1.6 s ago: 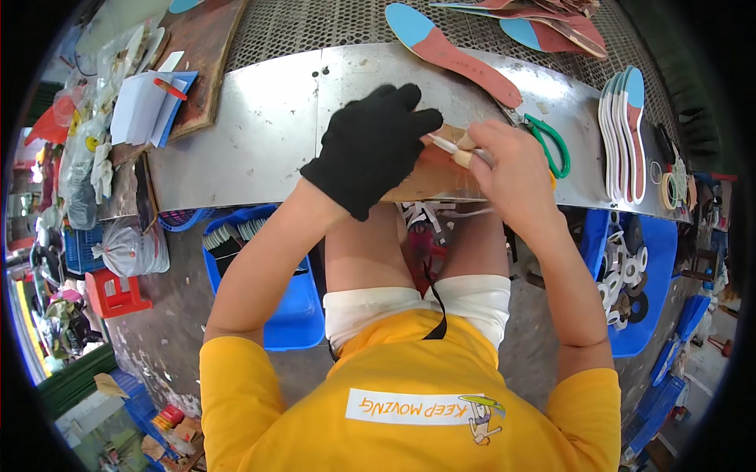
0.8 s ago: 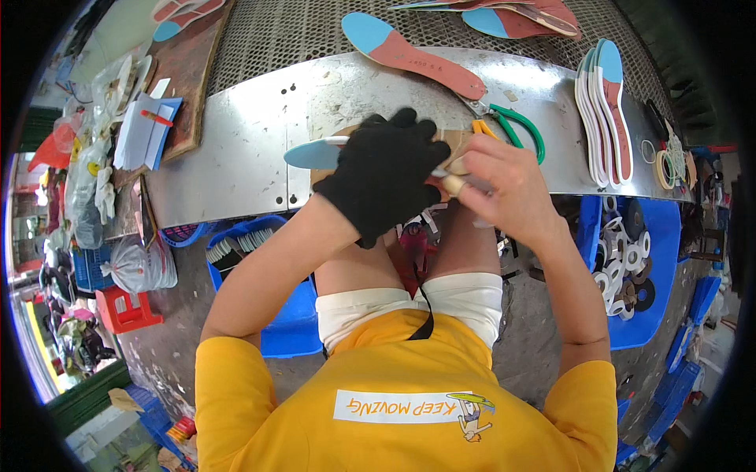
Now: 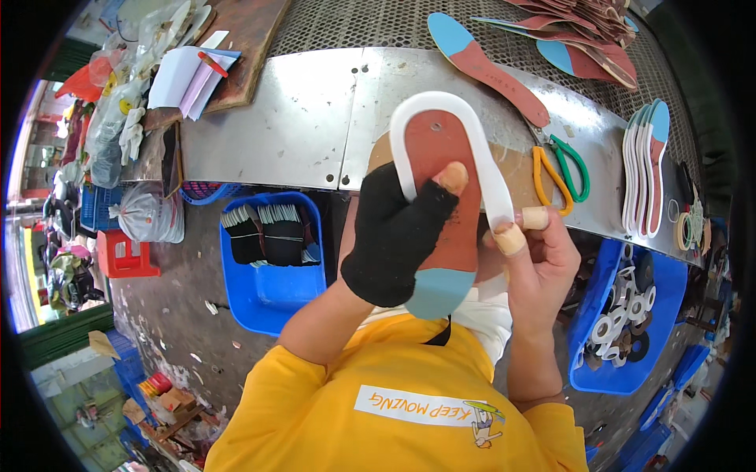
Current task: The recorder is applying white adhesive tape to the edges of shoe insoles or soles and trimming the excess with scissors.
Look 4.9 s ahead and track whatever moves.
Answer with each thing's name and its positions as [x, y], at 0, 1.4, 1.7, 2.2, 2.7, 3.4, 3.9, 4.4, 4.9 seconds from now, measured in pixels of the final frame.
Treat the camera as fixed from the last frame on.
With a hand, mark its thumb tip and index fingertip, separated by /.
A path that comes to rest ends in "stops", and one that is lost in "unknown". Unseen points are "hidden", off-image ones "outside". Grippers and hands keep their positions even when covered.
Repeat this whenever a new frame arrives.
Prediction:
red and blue insole with white taped edge: [446, 203] [403, 192] [412, 197] [409, 218] [382, 248] [390, 255] [397, 243] [402, 227] [418, 205]
scissors with green and yellow handles: [549, 156] [549, 156] [549, 156] [551, 155] [541, 247] [476, 308] [485, 304] [580, 173] [580, 173]
left hand: [451, 174]/[458, 165] [389, 146]/[416, 146] [409, 156]/[430, 157] [426, 197]/[428, 179] [373, 216]/[386, 205] [398, 234]/[410, 223] [400, 219]/[420, 214] [419, 211]/[444, 202] [453, 207]/[463, 201]
right hand: [502, 225]/[507, 217] [463, 237]/[464, 179] [496, 210]/[487, 195] [548, 184]/[552, 160] [546, 283]/[550, 255] [460, 339]/[490, 313] [467, 331]/[498, 310] [515, 235]/[509, 208] [469, 246]/[478, 244]

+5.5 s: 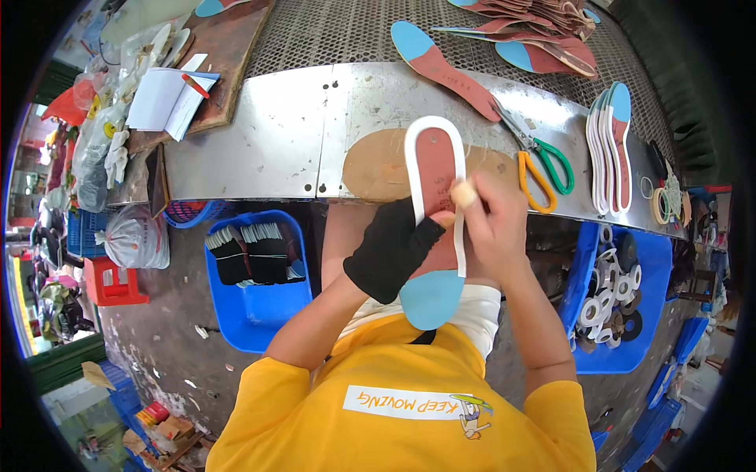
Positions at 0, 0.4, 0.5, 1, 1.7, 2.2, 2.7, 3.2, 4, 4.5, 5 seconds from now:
red and blue insole with white taped edge: [437, 224] [443, 225] [441, 231] [438, 179] [451, 174] [443, 175] [447, 195] [633, 154] [632, 165] stops
roll of white tape: hidden hidden hidden hidden hidden hidden hidden hidden [589, 314] [589, 314] [555, 291]
left hand: [447, 215]/[447, 210] [449, 234]/[444, 222] [445, 241]/[453, 233] [424, 183]/[435, 185] [436, 225]/[428, 200] [430, 230]/[430, 203] [388, 172]/[440, 195] [407, 203]/[435, 209] [423, 227]/[438, 234] [456, 242]/[462, 241] [564, 293]/[573, 266]
right hand: [451, 190]/[467, 197] [441, 156]/[444, 141] [453, 139]/[436, 141] [460, 170]/[458, 164] [447, 149]/[495, 92] [456, 151]/[478, 91] [504, 178]/[509, 143] [622, 165]/[638, 160] [589, 333]/[594, 329] [669, 336]/[669, 332] [622, 255]/[619, 234]

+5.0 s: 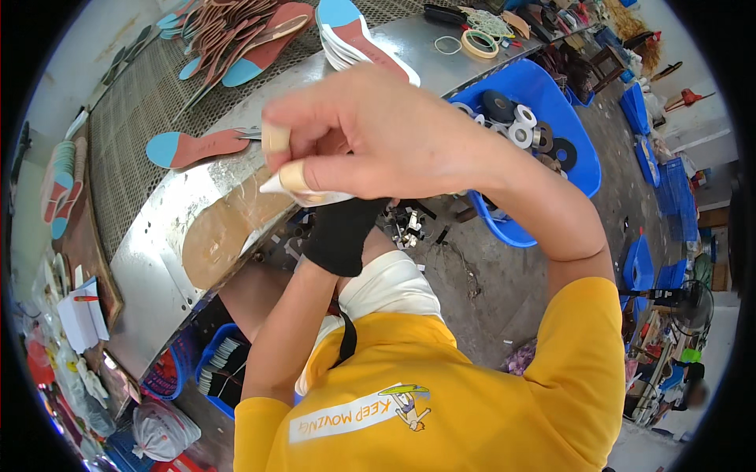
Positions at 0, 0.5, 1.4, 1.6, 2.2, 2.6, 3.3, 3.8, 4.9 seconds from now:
roll of white tape: [450, 199] [395, 214] [414, 244] [426, 249] [420, 256] [422, 249] hidden hidden [337, 240]
tangle of metallic tape scraps: hidden [447, 196] [462, 181] [450, 175] [443, 188] [450, 187] [443, 180] hidden hidden
left hand: [398, 214]/[384, 186] [347, 187]/[372, 192] [430, 195]/[428, 170] [436, 199]/[433, 181] [422, 218]/[417, 200] [429, 220]/[421, 207] [419, 192]/[413, 170] [430, 195]/[424, 173] [205, 250]/[227, 236]
right hand: [302, 171]/[298, 154] [468, 170]/[469, 169] [462, 149]/[457, 153] [454, 146]/[450, 148] [437, 211]/[432, 209] [435, 219]/[430, 214] [435, 189]/[434, 173] [450, 174]/[453, 172] [318, 250]/[305, 231]

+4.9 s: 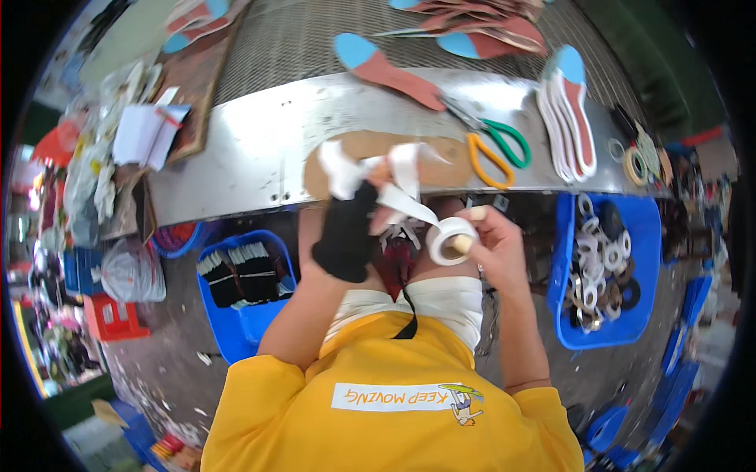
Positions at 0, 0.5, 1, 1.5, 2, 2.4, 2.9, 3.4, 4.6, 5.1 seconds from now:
roll of white tape: [452, 242] [457, 109] [312, 146] [288, 184] [149, 127] [184, 144] stops
left hand: [369, 172]/[391, 175] [269, 325]/[271, 321] [251, 238]/[237, 207] [264, 198]/[268, 161] [137, 129]/[125, 115] [184, 166]/[190, 161] [274, 195]/[285, 192] [327, 235]/[331, 224] [291, 225]/[284, 215] [291, 233]/[282, 226]
right hand: [455, 244]/[455, 221] [454, 110]/[453, 98] [296, 162]/[305, 130] [287, 213]/[284, 175] [250, 162]/[247, 157] [296, 209]/[285, 194] [352, 254]/[331, 224] [325, 215]/[317, 193] [309, 219]/[305, 203] [309, 221]/[307, 204]

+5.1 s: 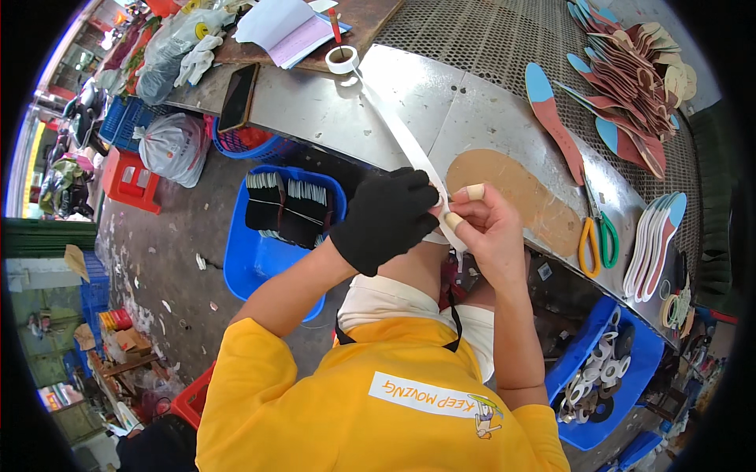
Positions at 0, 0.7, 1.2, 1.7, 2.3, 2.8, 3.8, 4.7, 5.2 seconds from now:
long strip of white tape: hidden hidden hidden hidden hidden hidden hidden [578, 358] [602, 346]
left hand: [432, 219]/[429, 209] [432, 215]/[431, 198] [441, 212]/[442, 199] [436, 205]/[431, 194] [426, 198]/[417, 182] [431, 174]/[440, 179] [442, 182]/[446, 185] [279, 114]/[273, 91] [455, 297]/[464, 285]
right hand: [451, 218]/[457, 201] [452, 215]/[455, 203] [457, 215]/[460, 201] [462, 217]/[465, 200] [459, 219]/[463, 204] [467, 218]/[473, 192] [472, 218]/[478, 211] [643, 388]/[652, 376] unknown

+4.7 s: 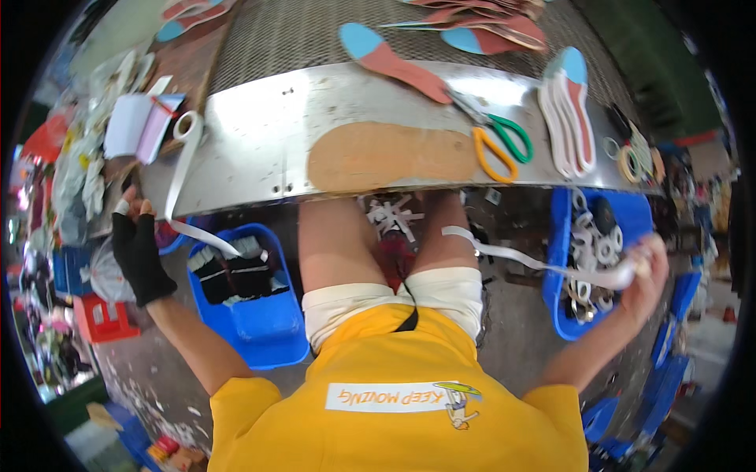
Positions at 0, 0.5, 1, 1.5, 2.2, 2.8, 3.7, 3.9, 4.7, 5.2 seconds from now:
red and blue insole: [395, 65] [395, 65] [395, 65] [395, 65] [395, 65] [367, 119] [383, 144] [380, 145] [401, 156] [390, 163]
long strip of white tape: [543, 264] [549, 246] [403, 256] [409, 246] [386, 205] [423, 209] [379, 199] [373, 203] [405, 195] [392, 207]
left hand: [151, 210]/[140, 194] [358, 282]/[364, 265] [311, 274]/[317, 259] [361, 262]/[374, 242] [336, 197]/[340, 175] [307, 108]/[280, 97] [342, 148]/[337, 131] [343, 146]/[337, 130] [341, 147]/[357, 129] [364, 153]/[379, 134]
right hand: [632, 256]/[636, 239] [715, 231]/[718, 219] [537, 177]/[541, 162] [456, 98]/[465, 75] [405, 220]/[401, 219] [462, 137]/[455, 135] [375, 130]/[375, 126] [364, 135]/[366, 127] [397, 139]/[393, 131] [398, 149]/[404, 144]

